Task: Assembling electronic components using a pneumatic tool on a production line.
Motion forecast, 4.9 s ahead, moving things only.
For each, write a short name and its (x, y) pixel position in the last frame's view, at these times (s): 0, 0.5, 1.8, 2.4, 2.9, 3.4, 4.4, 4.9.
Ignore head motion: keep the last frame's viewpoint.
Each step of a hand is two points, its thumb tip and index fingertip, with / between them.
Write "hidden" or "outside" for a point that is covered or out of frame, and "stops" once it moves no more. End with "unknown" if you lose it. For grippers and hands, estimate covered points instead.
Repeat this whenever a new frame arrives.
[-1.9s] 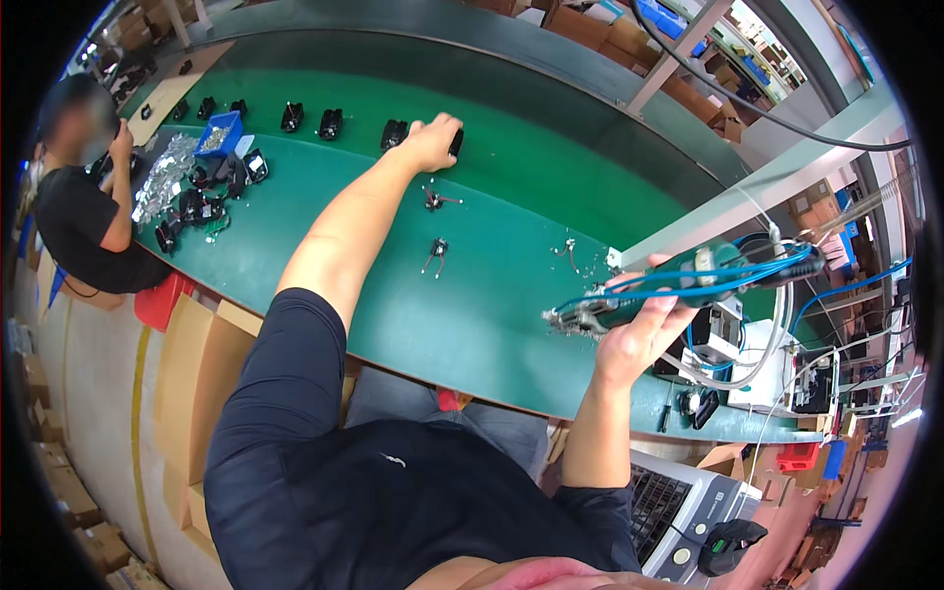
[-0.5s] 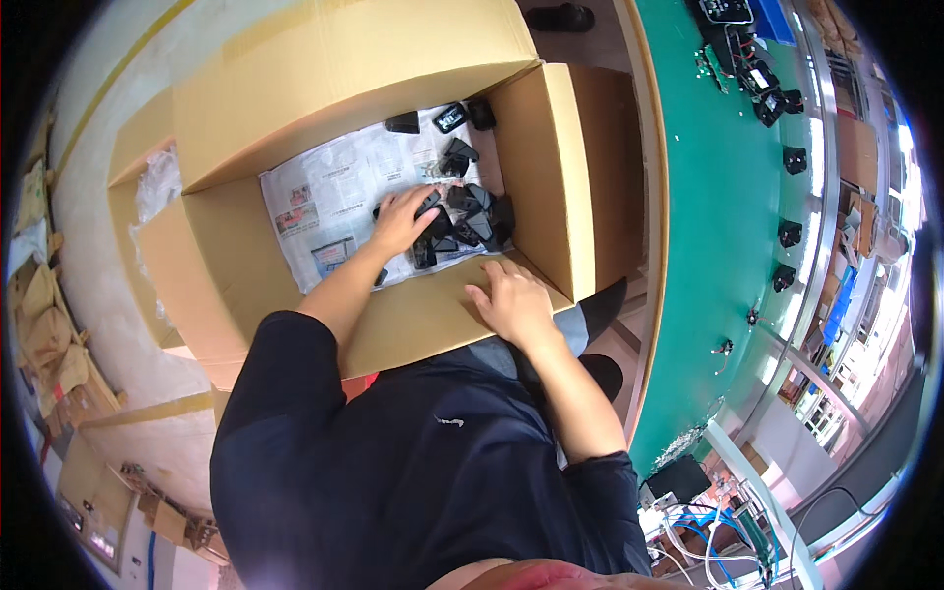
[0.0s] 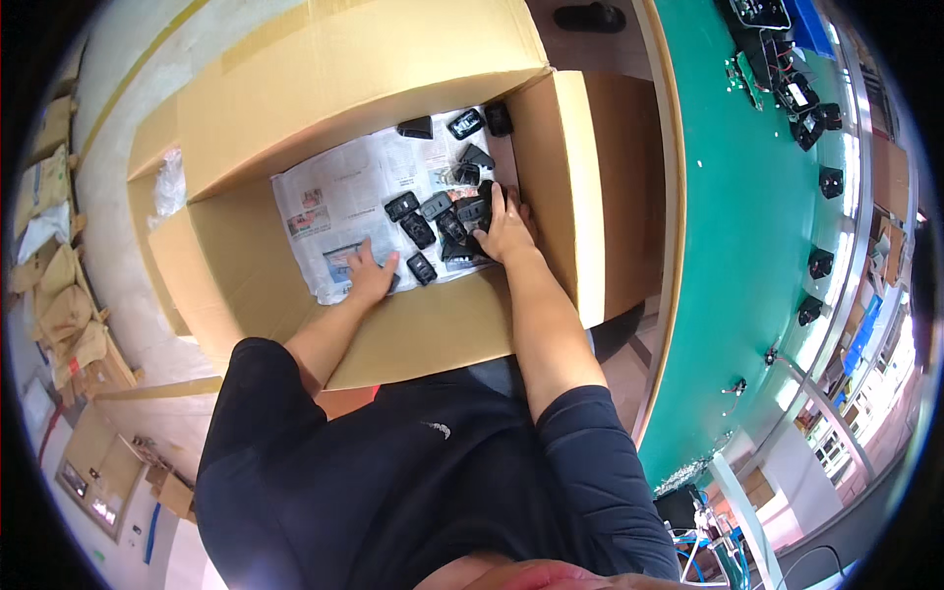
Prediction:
bunch of black plastic housings: (447, 230) (452, 232) (465, 252) (471, 253) (472, 261) (475, 257) (480, 283) (775, 336)
left hand: (393, 255)/(360, 238) (406, 188)/(382, 165) (436, 231)/(436, 237) (450, 227)/(455, 232) (458, 234)/(465, 237) (460, 226)/(469, 226) (436, 233)/(454, 202) (764, 324)/(795, 287)
right hand: (474, 231)/(498, 184) (464, 236)/(485, 206) (457, 254)/(488, 231) (457, 244)/(470, 235) (467, 292)/(476, 251) (476, 291)/(491, 259) (474, 302)/(505, 235) (719, 283)/(775, 278)

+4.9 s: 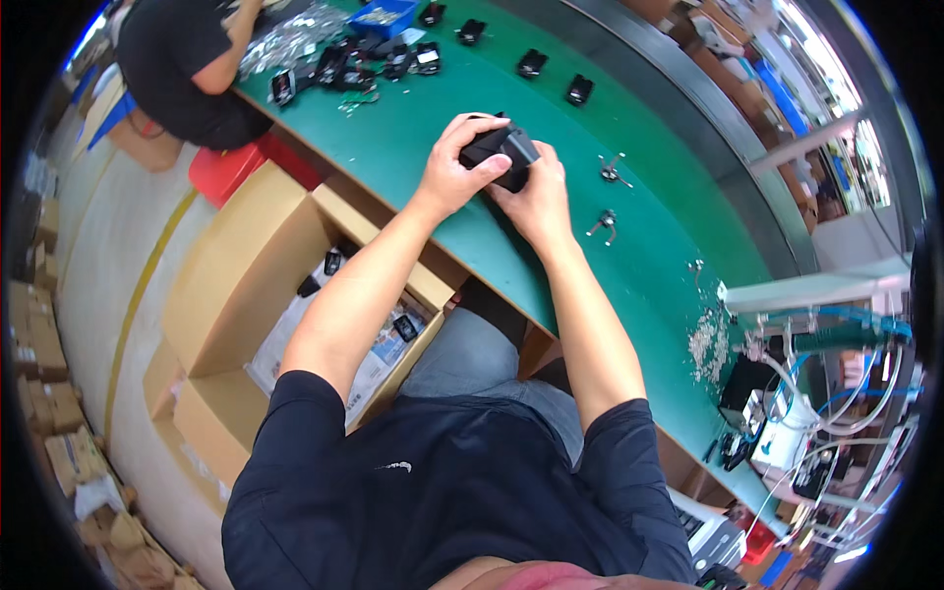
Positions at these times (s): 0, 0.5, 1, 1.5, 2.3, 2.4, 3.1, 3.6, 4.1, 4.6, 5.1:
green pneumatic screwdriver: (829, 338) (829, 338) (829, 338) (829, 338) (829, 338) (829, 338) (829, 338) (829, 338) (829, 338) (829, 338) (799, 321)
bunch of black plastic housings: (500, 153) (523, 166) (534, 170) stops
black plastic housing: hidden hidden (469, 134) (508, 188) (649, 317) (646, 319) (652, 318) (653, 319) (646, 319) (645, 305) (649, 311)
small wired component: (606, 221) (599, 220) (593, 220) (602, 216) (623, 332) (621, 333) (620, 330) (620, 328) (618, 324) (615, 309) hidden
left hand: (508, 161)/(500, 120) (496, 154)/(483, 112) (479, 137)/(470, 102) (497, 172)/(493, 145) (624, 278)/(629, 315) (624, 276)/(628, 312) (620, 351)/(639, 290) (620, 349)/(643, 289) (612, 341)/(648, 299) (614, 331)/(643, 281) (617, 338)/(646, 286)
right hand: (491, 186)/(513, 136) (567, 200)/(585, 172) (595, 221)/(598, 213) (604, 230)/(610, 229) (631, 344)/(641, 338) (630, 342)/(640, 336) (631, 336)/(639, 332) (628, 337)/(639, 330) (628, 334)/(634, 327) (806, 346)/(830, 346) (838, 357)/(813, 281)

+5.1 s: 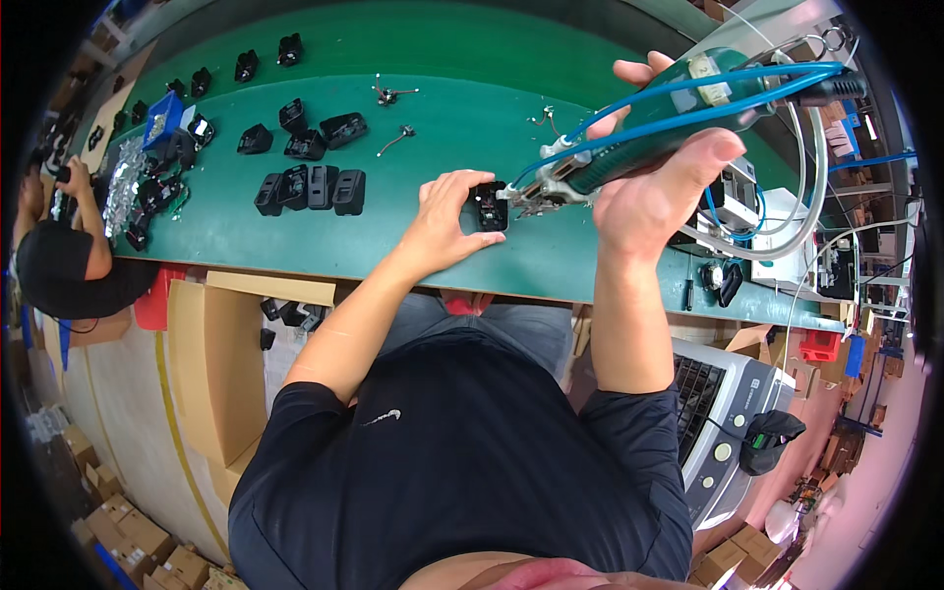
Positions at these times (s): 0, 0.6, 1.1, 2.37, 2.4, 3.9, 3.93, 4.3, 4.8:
green pneumatic screwdriver: (664, 121) (655, 142) (648, 144) (626, 132) (626, 132) (765, 70) stops
black plastic housing: (490, 205) (482, 212) (482, 212) (480, 213) (480, 213) (377, 39) stops
black plastic housing: (344, 128) (344, 128) (344, 128) (344, 128) (344, 128) (343, 125) (345, 125) (426, 211) (457, 206)
small wired component: (406, 133) (406, 133) (406, 133) (406, 133) (406, 133) (405, 140) (406, 140) (507, 224) (529, 263)
left hand: (497, 240)/(490, 176) (498, 246)/(493, 183) (498, 246)/(494, 182) (499, 247)/(495, 183) (498, 248)/(495, 183) (355, 148)/(345, 101) (355, 146)/(346, 100) (416, 215)/(446, 188) (469, 248)/(451, 170)
right hand: (746, 147)/(658, 58) (715, 204)/(594, 100) (704, 200)/(591, 105) (689, 191)/(571, 97) (687, 192)/(571, 99) (419, 147)/(399, 124) (418, 145)/(398, 124) (493, 220)/(489, 207) (519, 259)/(524, 247)

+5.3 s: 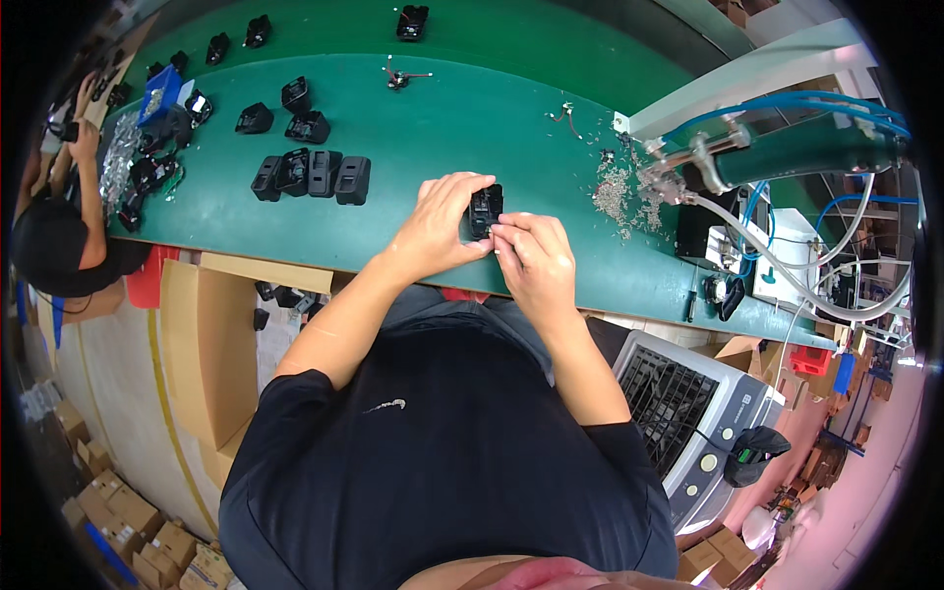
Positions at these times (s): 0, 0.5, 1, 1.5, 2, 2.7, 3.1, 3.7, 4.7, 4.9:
green pneumatic screwdriver: (789, 156) (789, 156) (789, 156) (761, 158) (681, 172) (667, 171) (699, 161) (650, 158) (736, 192) (765, 162)
black plastic housing: (485, 211) (486, 215) (488, 214) (487, 212) (489, 215) (489, 212) (491, 217) (483, 221) (456, 34) (440, 22)
left hand: (487, 241)/(490, 177) (488, 246)/(499, 186) (483, 243)/(501, 186) (491, 243)/(492, 178) (494, 247)/(497, 180) (497, 246)/(495, 179) (493, 250)/(498, 184) (496, 253)/(500, 184) (466, 52)/(453, 24) (448, 46)/(443, 9)
right hand: (500, 241)/(501, 229) (500, 238)/(499, 228) (497, 236)/(493, 219) (813, 174)/(787, 130) (734, 255)/(620, 114) (704, 248)/(601, 125) (758, 250)/(630, 88) (690, 228)/(585, 110) (708, 200)/(724, 151) (695, 172)/(737, 146)

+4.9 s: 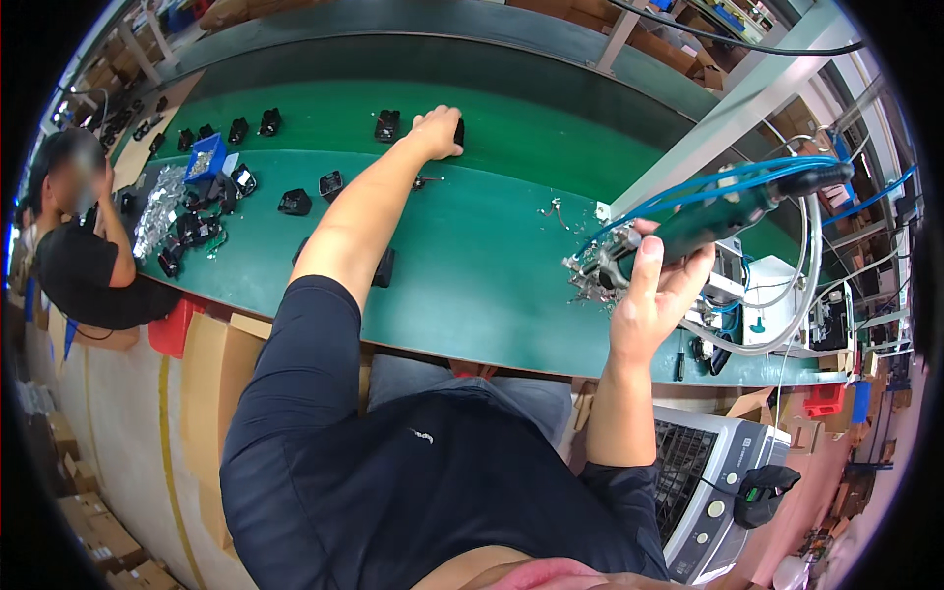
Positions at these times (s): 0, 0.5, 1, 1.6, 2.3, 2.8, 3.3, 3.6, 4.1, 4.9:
green pneumatic screwdriver: (708, 218) (711, 172) (711, 172) (711, 172) (711, 172) (711, 172) (711, 172) (711, 172) (711, 172) (661, 223)
black plastic housing: (454, 131) (427, 145) stops
black plastic housing: (382, 267) (382, 267) (387, 268) (394, 260) (420, 274) (457, 297) (469, 301) (477, 303) (484, 300) (492, 293)
small wired component: (420, 181) (420, 181) (423, 197) (506, 299) (518, 305) (489, 311) (477, 312) (481, 313) (485, 308) (491, 302)
left hand: (461, 151)/(456, 115) (384, 298)/(387, 243) (392, 295)/(398, 245) (394, 282)/(397, 238) (418, 298)/(430, 261) (433, 261)/(467, 278) (451, 273)/(473, 277) (468, 299)/(478, 274) (481, 322)/(493, 272) (492, 325)/(496, 266)
right hand: (649, 241)/(686, 212) (433, 213)/(426, 192) (429, 207)/(428, 189) (518, 309)/(514, 285) (516, 307)/(520, 298) (500, 319)/(503, 312) (477, 320)/(481, 313) (482, 319)/(485, 312) (493, 316)/(489, 306) (732, 243)/(665, 165)

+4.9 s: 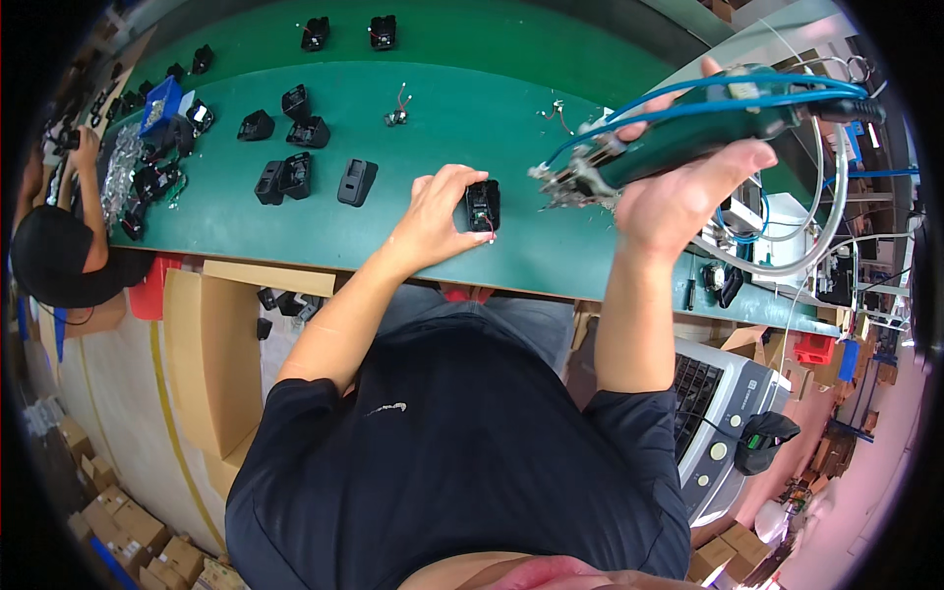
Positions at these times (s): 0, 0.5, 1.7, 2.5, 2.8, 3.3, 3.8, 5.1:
green pneumatic screwdriver: (693, 130) (676, 151) (681, 133) (613, 128) (761, 112) (727, 137) (754, 130) (754, 130)
black plastic housing: (482, 205) (484, 205) (485, 210) (479, 214) (463, 182) (428, 28) (407, 35) (407, 35)
black plastic housing: (357, 181) (357, 181) (357, 181) (357, 181) (357, 181) (357, 181) (357, 181) (393, 200)
small wired component: (397, 117) (397, 117) (397, 117) (397, 117) (397, 117) (397, 117) (397, 117) (458, 160)
left hand: (484, 240)/(486, 174) (487, 240)/(487, 174) (490, 244)/(490, 180) (490, 247)/(488, 183) (473, 208)/(472, 157) (439, 50)/(419, 10) (367, 193)/(370, 132) (403, 230)/(409, 182)
right hand: (785, 168)/(695, 66) (738, 215)/(616, 96) (761, 220)/(608, 74) (668, 188)/(548, 97) (888, 204)/(775, 30) (760, 152)/(726, 104) (440, 155)/(436, 133) (467, 156)/(454, 147)

